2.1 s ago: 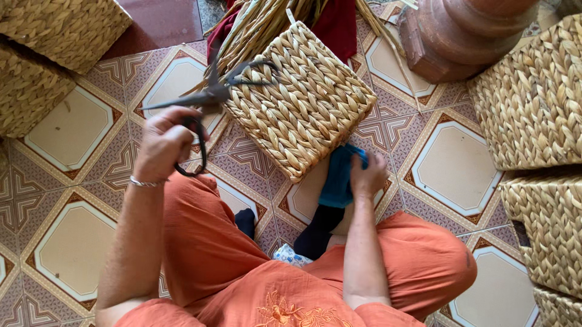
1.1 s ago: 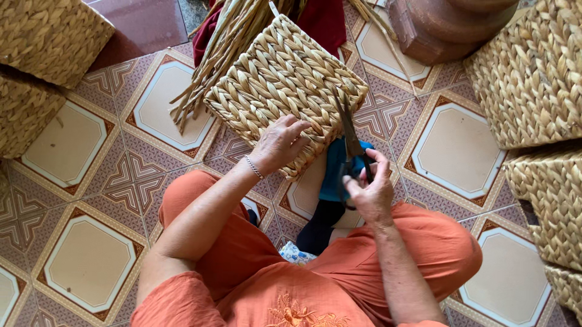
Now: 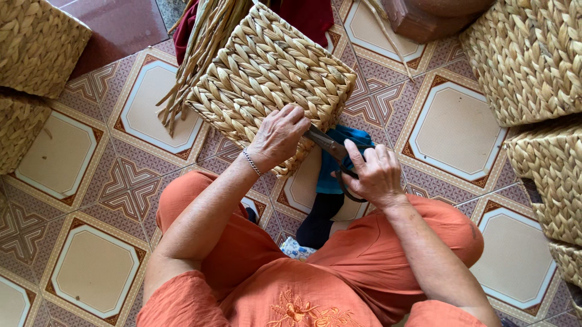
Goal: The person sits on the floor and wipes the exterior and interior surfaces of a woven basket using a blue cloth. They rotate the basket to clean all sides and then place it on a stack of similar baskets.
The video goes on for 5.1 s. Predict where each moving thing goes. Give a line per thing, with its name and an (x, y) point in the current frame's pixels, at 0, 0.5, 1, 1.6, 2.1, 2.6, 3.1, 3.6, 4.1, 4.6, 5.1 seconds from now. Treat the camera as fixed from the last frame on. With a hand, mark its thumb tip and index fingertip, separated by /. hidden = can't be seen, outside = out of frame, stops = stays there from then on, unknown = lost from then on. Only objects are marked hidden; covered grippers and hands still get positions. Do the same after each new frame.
black-handled scissors: (338, 152) (365, 149) (343, 151) (375, 136) (391, 136) (394, 148) (396, 162) stops
blue cloth: (338, 159) (338, 159) (338, 159) (338, 159) (338, 159) (338, 159) (317, 143) (190, 136) (236, 107) (233, 150) (166, 168)
woven basket with handle slots: (271, 86) (275, 89) (275, 91) (264, 89) (225, 74) (202, 82) (189, 83) (183, 78) (191, 93) (200, 97) (197, 85)
left hand: (296, 133)/(304, 126) (267, 107)/(265, 107) (285, 121)/(284, 114) (302, 157)/(312, 118) (183, 83)/(162, 57) (137, 110)/(116, 89) (124, 119)/(108, 99) (123, 117)/(105, 99) (144, 114)/(129, 95) stops
right hand: (335, 173)/(349, 141) (350, 165)/(370, 141) (340, 175)/(358, 144) (369, 143)/(378, 130) (381, 137)/(394, 136) (360, 144)/(383, 130) (323, 138)/(336, 111) (222, 144)/(203, 136) (265, 97)/(266, 70) (266, 138)/(253, 121) (216, 163)/(196, 152)

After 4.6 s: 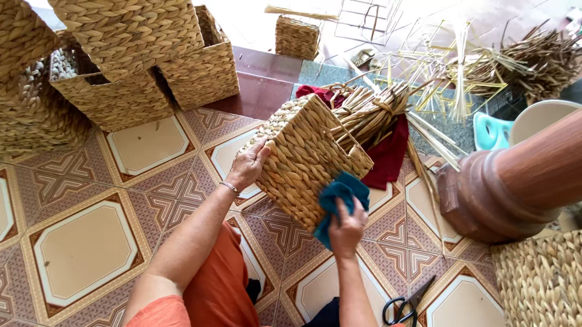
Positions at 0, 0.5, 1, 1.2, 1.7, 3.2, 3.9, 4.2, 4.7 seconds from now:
blue cloth: (340, 202) (301, 186) (314, 140) (320, 167) (361, 194) (277, 191) (266, 209) (278, 220) (232, 225)
woven basket with handle slots: (307, 159) (310, 151) (310, 169) (308, 165) (300, 166) (237, 187) (222, 170) (222, 170) (224, 176)
left hand: (269, 148)/(266, 136) (266, 148)/(265, 134) (280, 159)/(277, 142) (269, 156)/(267, 138) (252, 157)/(254, 144) (245, 179)/(240, 177) (213, 151)/(203, 128) (218, 147)/(214, 131) (197, 163)/(201, 150)
right hand: (336, 211)/(337, 194) (296, 207)/(293, 190) (314, 162)/(307, 139) (325, 188)/(311, 168) (361, 186)/(370, 174) (278, 210)/(276, 187) (261, 213)/(259, 191) (274, 221)/(272, 202) (223, 231)/(217, 203)

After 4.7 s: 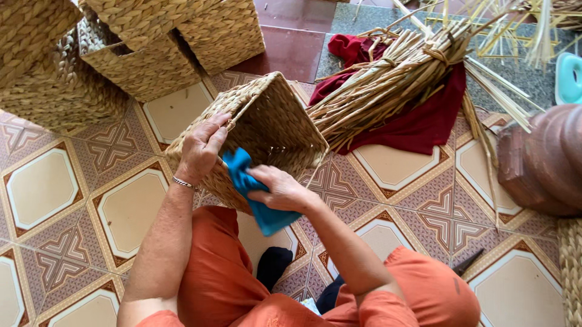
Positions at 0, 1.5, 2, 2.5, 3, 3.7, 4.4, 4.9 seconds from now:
blue cloth: (257, 193) (317, 168) (271, 186) (274, 148) (269, 146) (252, 180) (294, 117) (248, 164)
woven basket with handle slots: (250, 144) (244, 145) (255, 141) (250, 136) (247, 136) (242, 143) (234, 149) (241, 143)
left hand: (223, 130)/(227, 117) (224, 133)/(227, 118) (251, 149)/(254, 135) (247, 140)/(250, 122) (244, 131)/(245, 115) (228, 135)/(225, 117) (223, 144)/(223, 118) (232, 132)/(232, 116)
right hand: (251, 197)/(245, 171) (317, 174)/(307, 165) (256, 197)/(257, 190) (274, 118)/(266, 118) (275, 136)/(270, 127) (252, 193)/(245, 176) (298, 131)/(284, 124) (241, 169)/(242, 144)

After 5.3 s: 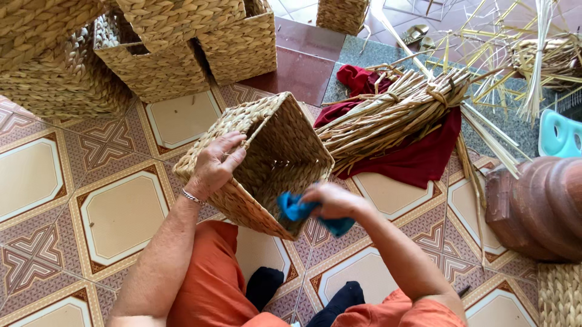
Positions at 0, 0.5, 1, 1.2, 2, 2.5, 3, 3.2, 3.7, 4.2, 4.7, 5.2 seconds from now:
blue cloth: (311, 210) (282, 113) (335, 174) (328, 179) (278, 200) (285, 172) (295, 152) (304, 153) (314, 134) (314, 135) (278, 165) (268, 167)
woven basket with handle slots: (256, 163) (249, 169) (252, 167) (254, 161) (217, 172) (212, 155) (261, 152) (261, 152) (264, 160) (263, 161) (225, 165) (230, 164)
left hand: (243, 152)/(243, 136) (248, 166)/(249, 145) (238, 155)/(239, 138) (230, 145)/(230, 132) (238, 188)/(226, 177) (224, 161)/(226, 150) (242, 173)/(249, 162) (240, 174)/(246, 161) (228, 175)/(238, 166) (228, 178)/(239, 169) (194, 166)/(207, 160) (206, 162)/(220, 157)
right hand: (311, 213)/(301, 203) (292, 128)/(281, 113) (335, 175)/(337, 165) (330, 171)/(331, 166) (275, 198)/(281, 187) (281, 177)/(294, 156) (301, 166)/(295, 149) (303, 165)/(302, 148) (310, 149)/(305, 133) (314, 147)/(313, 131) (284, 181)/(273, 167) (274, 183)/(265, 169)

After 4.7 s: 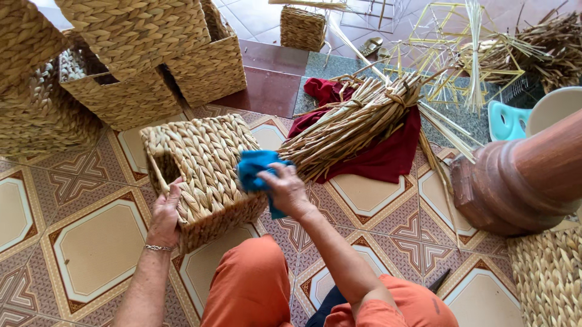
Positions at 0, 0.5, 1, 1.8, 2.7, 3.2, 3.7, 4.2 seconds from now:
blue cloth: (260, 174) (251, 178) (235, 185) (259, 176) (274, 180) (278, 146) (291, 157) (272, 184)
woven basket with handle slots: (206, 180) (211, 178) (215, 170) (215, 174) (244, 187) (259, 196) (256, 186) (244, 169)
left hand: (175, 182)/(186, 176) (188, 177)/(201, 172) (211, 185)/(218, 188) (221, 196)/(226, 196) (213, 211)/(212, 205) (208, 204)/(214, 200) (209, 179)/(216, 185) (192, 167)/(196, 179)
right hand: (267, 190)/(256, 177) (257, 192)/(247, 179) (244, 212)/(228, 197) (262, 190)/(259, 172) (278, 200)/(270, 182) (282, 160)/(278, 143) (297, 170)/(286, 161) (286, 200)/(274, 192)

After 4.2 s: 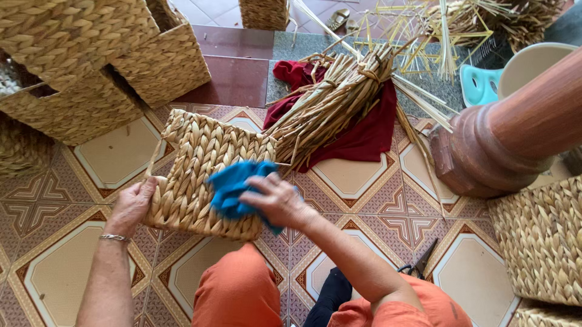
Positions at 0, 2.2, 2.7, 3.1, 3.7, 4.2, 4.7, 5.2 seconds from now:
blue cloth: (241, 189) (486, 269) (444, 326) (570, 320) (532, 252) (418, 183) (365, 191) (425, 143)
woven basket with handle slots: (211, 174) hidden hidden hidden hidden (141, 163) stops
woven basket with handle slots: (540, 243) outside (546, 228) (541, 235) outside outside (472, 174) (452, 189)
left hand: (151, 181)/(159, 193) (257, 121)/(257, 119) (303, 149)/(306, 144) (341, 175)/(343, 170) (416, 180)/(428, 163) (412, 142)/(403, 128) (349, 130)/(340, 139) (348, 129)/(334, 148)
right hand: (259, 203)/(245, 197) (482, 275)/(530, 270) (460, 326)/(476, 313) outside (492, 243)/(544, 254) (408, 204)/(420, 189) (381, 206)/(375, 194) (421, 168)/(417, 151)

